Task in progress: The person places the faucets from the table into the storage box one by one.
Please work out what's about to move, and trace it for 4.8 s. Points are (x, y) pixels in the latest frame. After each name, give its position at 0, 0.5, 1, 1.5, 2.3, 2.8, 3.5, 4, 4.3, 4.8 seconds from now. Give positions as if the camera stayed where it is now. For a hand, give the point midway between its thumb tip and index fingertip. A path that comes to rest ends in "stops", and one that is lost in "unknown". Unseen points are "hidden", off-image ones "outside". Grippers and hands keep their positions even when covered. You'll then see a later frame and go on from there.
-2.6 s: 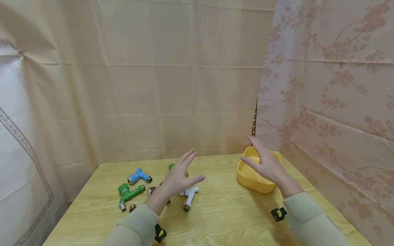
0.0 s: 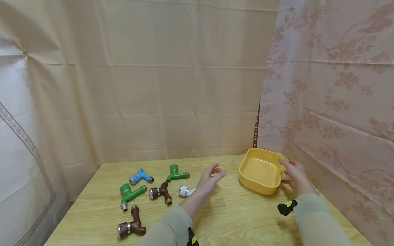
yellow plastic storage box: (260, 171) (260, 171) (260, 171) (260, 172) (255, 173) (252, 175) (246, 178) (242, 181) (239, 183) (235, 188)
left hand: (223, 167) (226, 171) (229, 172) (229, 171) (222, 170) (219, 171) (213, 172) (209, 173) (206, 174) (204, 179)
right hand: (287, 159) (286, 165) (282, 169) (280, 168) (275, 169) (272, 170) (264, 171) (259, 173) (256, 174) (250, 178)

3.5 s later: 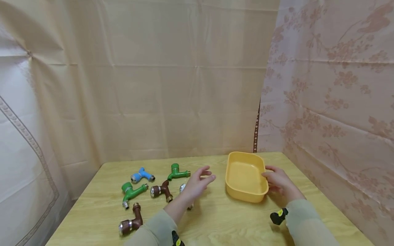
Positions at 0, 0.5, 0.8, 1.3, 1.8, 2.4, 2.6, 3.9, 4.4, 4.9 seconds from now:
yellow plastic storage box: (246, 177) (242, 179) (239, 182) (235, 187) (232, 193) (231, 200) (231, 202) stops
left hand: (214, 170) (210, 172) (207, 173) (204, 178) (201, 184) (199, 189) (198, 191) (188, 177) (178, 175) (168, 179)
right hand: (264, 170) (259, 171) (256, 173) (250, 177) (248, 181) (247, 187) stops

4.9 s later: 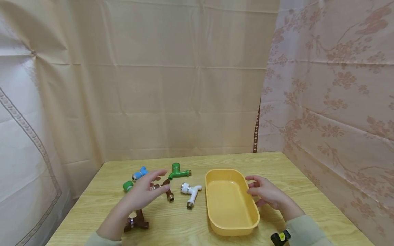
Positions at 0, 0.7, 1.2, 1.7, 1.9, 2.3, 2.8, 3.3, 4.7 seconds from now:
brown faucet: (137, 221) (137, 221) (137, 221) (137, 221) (137, 221) (139, 220) (141, 219) (140, 216) (143, 204)
left hand: (170, 178) (156, 194) (148, 210) (143, 217) (142, 218) (139, 221) (140, 221) (141, 221) (144, 206)

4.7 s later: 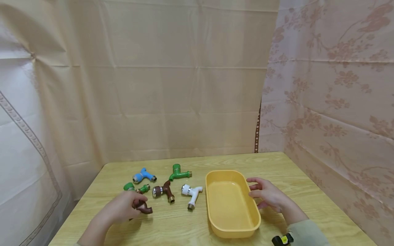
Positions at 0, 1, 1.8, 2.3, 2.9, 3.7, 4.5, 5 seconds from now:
brown faucet: (142, 206) (146, 192) (160, 184) (171, 183) (180, 181) (192, 179) (207, 181) (215, 182)
left hand: (144, 208) (150, 191) (165, 186) (174, 184) (184, 182) (196, 180) (209, 182) (217, 183)

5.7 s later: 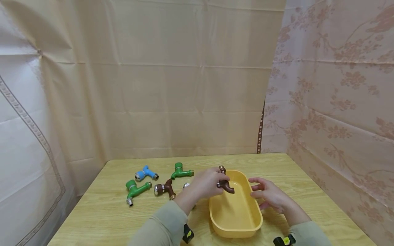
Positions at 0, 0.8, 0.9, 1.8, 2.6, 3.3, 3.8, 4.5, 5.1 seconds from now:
brown faucet: (225, 184) (229, 187) (229, 187) (231, 197) stops
left hand: (226, 186) (231, 189) (231, 190) (234, 192) (231, 185) (223, 178) (215, 173) (203, 167) (190, 162)

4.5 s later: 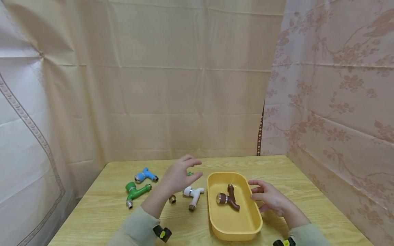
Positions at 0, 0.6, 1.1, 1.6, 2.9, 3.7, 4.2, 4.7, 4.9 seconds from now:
left hand: (203, 169) (190, 164) (180, 162) (171, 158) (148, 163) (143, 174) (141, 178) (140, 183) (140, 185)

